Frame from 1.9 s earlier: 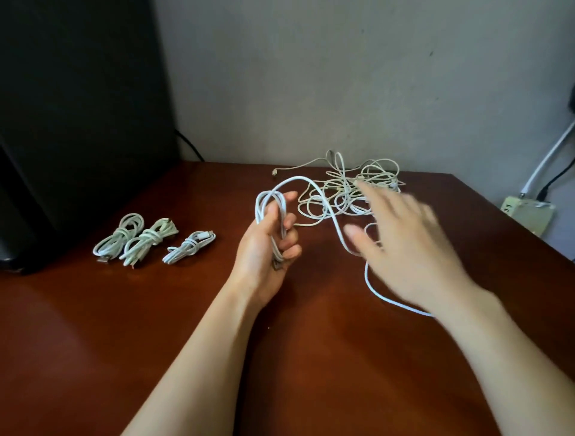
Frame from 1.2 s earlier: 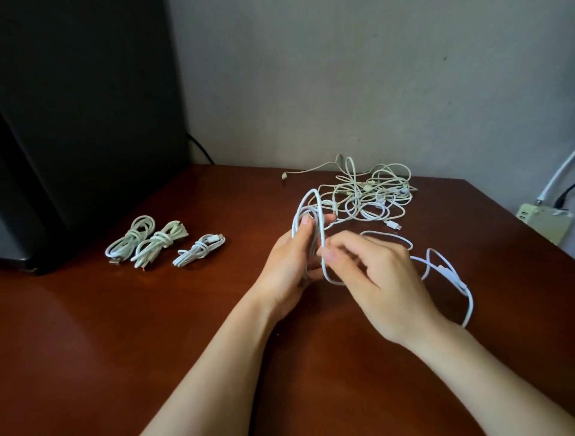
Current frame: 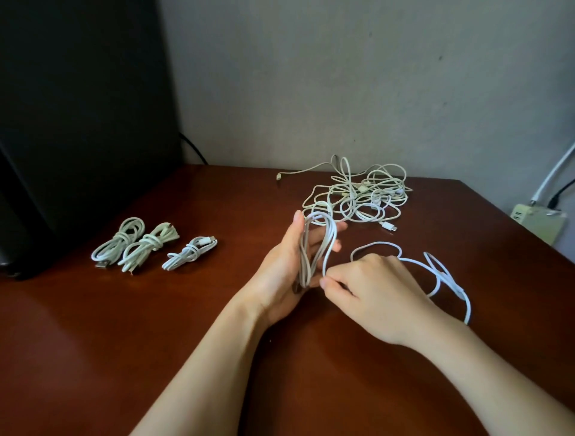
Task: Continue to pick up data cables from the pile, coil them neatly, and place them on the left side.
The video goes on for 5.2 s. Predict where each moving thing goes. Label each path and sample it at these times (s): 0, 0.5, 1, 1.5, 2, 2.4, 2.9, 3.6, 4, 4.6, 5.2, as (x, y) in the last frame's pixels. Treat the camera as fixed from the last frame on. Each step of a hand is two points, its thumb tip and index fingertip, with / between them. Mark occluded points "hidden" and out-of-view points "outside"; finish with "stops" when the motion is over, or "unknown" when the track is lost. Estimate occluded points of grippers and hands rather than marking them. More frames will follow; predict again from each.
long white USB cable: (321, 245) (284, 240) (260, 235) (249, 231) (297, 226) (319, 247) (334, 255) (269, 225) (283, 229) (336, 261) (314, 237)
left hand: (303, 210)/(352, 230) (265, 204)/(315, 212) (235, 205)/(285, 197) (217, 203)/(264, 196) (303, 209)/(315, 234) (326, 283)/(350, 254) (331, 305)/(355, 276) (279, 252)/(317, 197) (290, 256)/(334, 204) (342, 283)/(377, 267) (307, 215)/(341, 221)
right hand: (315, 271)/(352, 294) (311, 271)/(351, 291) (326, 273)/(347, 278) (344, 277)/(352, 280) (342, 235)/(351, 236) (362, 227)/(376, 232) (354, 226)/(390, 242) (411, 246)/(422, 225) (370, 223)/(361, 214) (380, 209)/(372, 235) (352, 230)/(352, 228)

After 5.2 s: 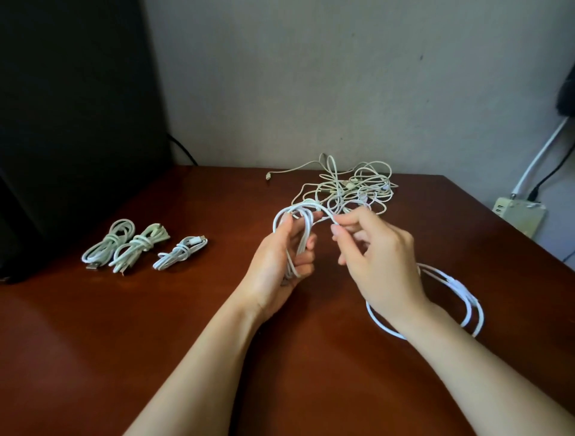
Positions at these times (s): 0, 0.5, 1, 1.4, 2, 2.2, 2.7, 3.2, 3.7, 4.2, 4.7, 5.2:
long white USB cable: (300, 234) (291, 229) (250, 227) (234, 227) (251, 229) (248, 230) (247, 224) (309, 247) (318, 258) (296, 242) (310, 252) (289, 242)
left hand: (293, 212)/(326, 217) (306, 225)/(321, 231) (267, 203)/(267, 199) (236, 199)/(240, 195) (262, 205)/(267, 198) (259, 204)/(267, 191) (263, 210)/(272, 199) (321, 234)/(343, 252) (342, 301)/(340, 279) (323, 252)/(326, 236) (317, 226)/(350, 238) (287, 213)/(323, 223)
right hand: (336, 225)/(336, 224) (310, 253)/(301, 241) (329, 261)/(324, 264) (384, 232)/(376, 228) (318, 264)/(307, 238) (316, 261)/(321, 262) (317, 250)/(324, 251) (317, 244)/(317, 245) (318, 243)/(329, 241) (340, 228)/(345, 225) (351, 218)/(350, 219) (325, 246)/(317, 211)

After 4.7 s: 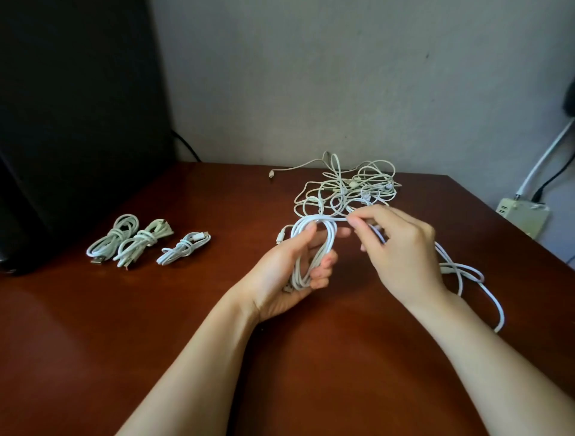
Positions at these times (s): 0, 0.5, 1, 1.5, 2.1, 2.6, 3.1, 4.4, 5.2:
long white USB cable: (314, 249) (292, 239) (283, 242) (289, 241) (228, 235) (281, 231) (316, 255) (269, 232) (266, 231)
left hand: (321, 224)/(353, 236) (291, 210)/(326, 220) (279, 215)/(308, 227) (293, 217)/(312, 228) (215, 215)/(234, 210) (291, 215)/(305, 225) (326, 221)/(352, 252) (291, 212)/(307, 210) (269, 206)/(291, 210)
right hand: (355, 216)/(354, 217) (328, 244)/(321, 208) (319, 257)/(301, 237) (311, 251)/(310, 246) (318, 255)/(330, 255) (317, 240)/(321, 242) (338, 218)/(343, 219) (432, 221)/(439, 208) (358, 254)/(332, 198)

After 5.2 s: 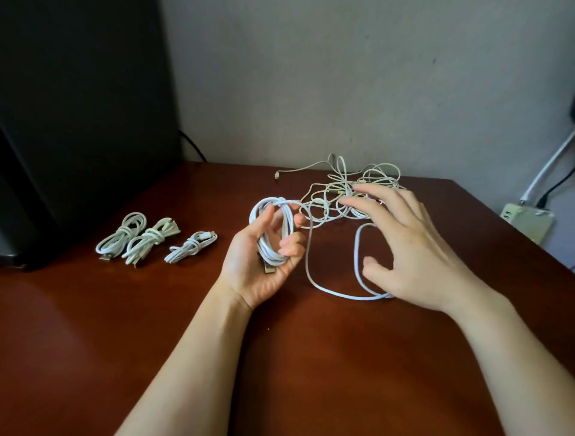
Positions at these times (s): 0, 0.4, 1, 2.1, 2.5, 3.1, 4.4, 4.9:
long white USB cable: (273, 232) (276, 232) (296, 239) (278, 234) (286, 237) (248, 217) (325, 257) (289, 231)
left hand: (277, 207)/(298, 211) (280, 207)/(306, 210) (300, 209)/(331, 226) (289, 210)/(301, 222) (299, 215)/(310, 224) (263, 205)/(276, 215) (342, 230)/(362, 257) (282, 203)/(323, 209)
right hand: (365, 257)/(340, 200) (299, 278)/(310, 261) (336, 233)/(325, 249) (325, 264)/(321, 265) (327, 267)/(335, 279) (330, 253)/(339, 256) (345, 232)/(354, 238) (351, 229)/(350, 249)

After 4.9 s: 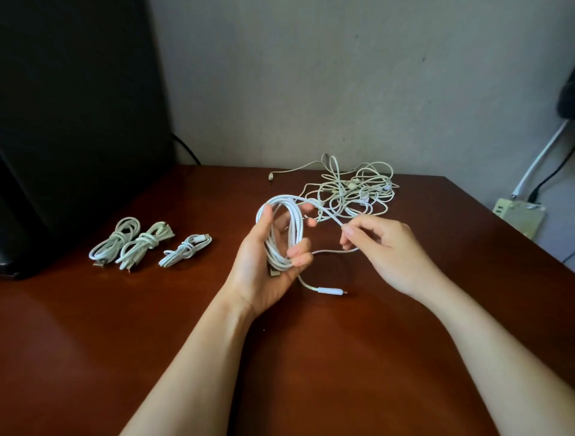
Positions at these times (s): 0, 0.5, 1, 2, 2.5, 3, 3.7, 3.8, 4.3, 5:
long white USB cable: (282, 232) (273, 229) (278, 231) (330, 282) (334, 286) (324, 283) (322, 283) (326, 284) (375, 211) (339, 271)
left hand: (274, 204)/(315, 208) (263, 199)/(309, 200) (277, 204)/(318, 206) (334, 301)/(362, 293) (348, 311)/(379, 313) (363, 305)/(371, 305) (350, 312)/(361, 312) (367, 315)/(371, 310) (328, 222)/(345, 267) (295, 217)/(289, 240)
right hand: (344, 228)/(344, 248) (340, 223)/(356, 255) (330, 244)/(343, 276) (325, 240)/(326, 256) (318, 250)/(317, 252) (316, 244)/(306, 261) (312, 250)/(332, 270) (308, 249)/(331, 274) (405, 170)/(401, 217) (329, 227)/(342, 260)

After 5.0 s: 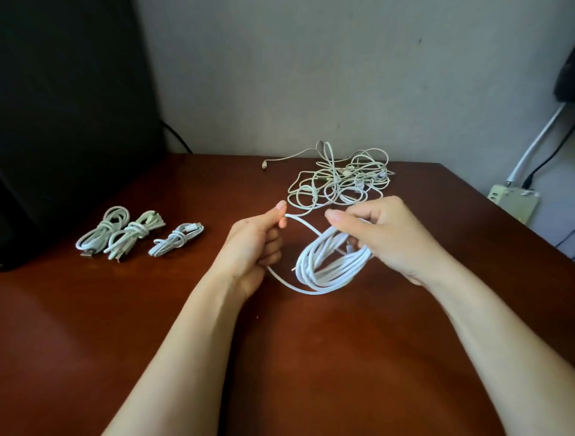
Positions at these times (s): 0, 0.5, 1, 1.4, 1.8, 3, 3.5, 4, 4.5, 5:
long white USB cable: (332, 257) (358, 222) (365, 197) (356, 187) (325, 259) (358, 187) (340, 228) (332, 252) (360, 214) (351, 188)
left hand: (288, 204)/(281, 227) (340, 234)/(365, 232) (365, 248)/(378, 266) (343, 223)/(335, 261) (311, 205)/(294, 242) (346, 246)/(350, 264) (310, 223)/(298, 238) (316, 213)/(310, 228) (355, 252)/(361, 253) (330, 238)/(340, 234)
right hand: (322, 213)/(335, 246) (363, 180)/(400, 219) (393, 164)/(377, 203) (359, 187)/(363, 200) (314, 230)/(327, 258) (375, 173)/(365, 191) (342, 201)/(354, 221) (329, 220)/(362, 253) (372, 187)/(388, 225) (369, 170)/(359, 194)

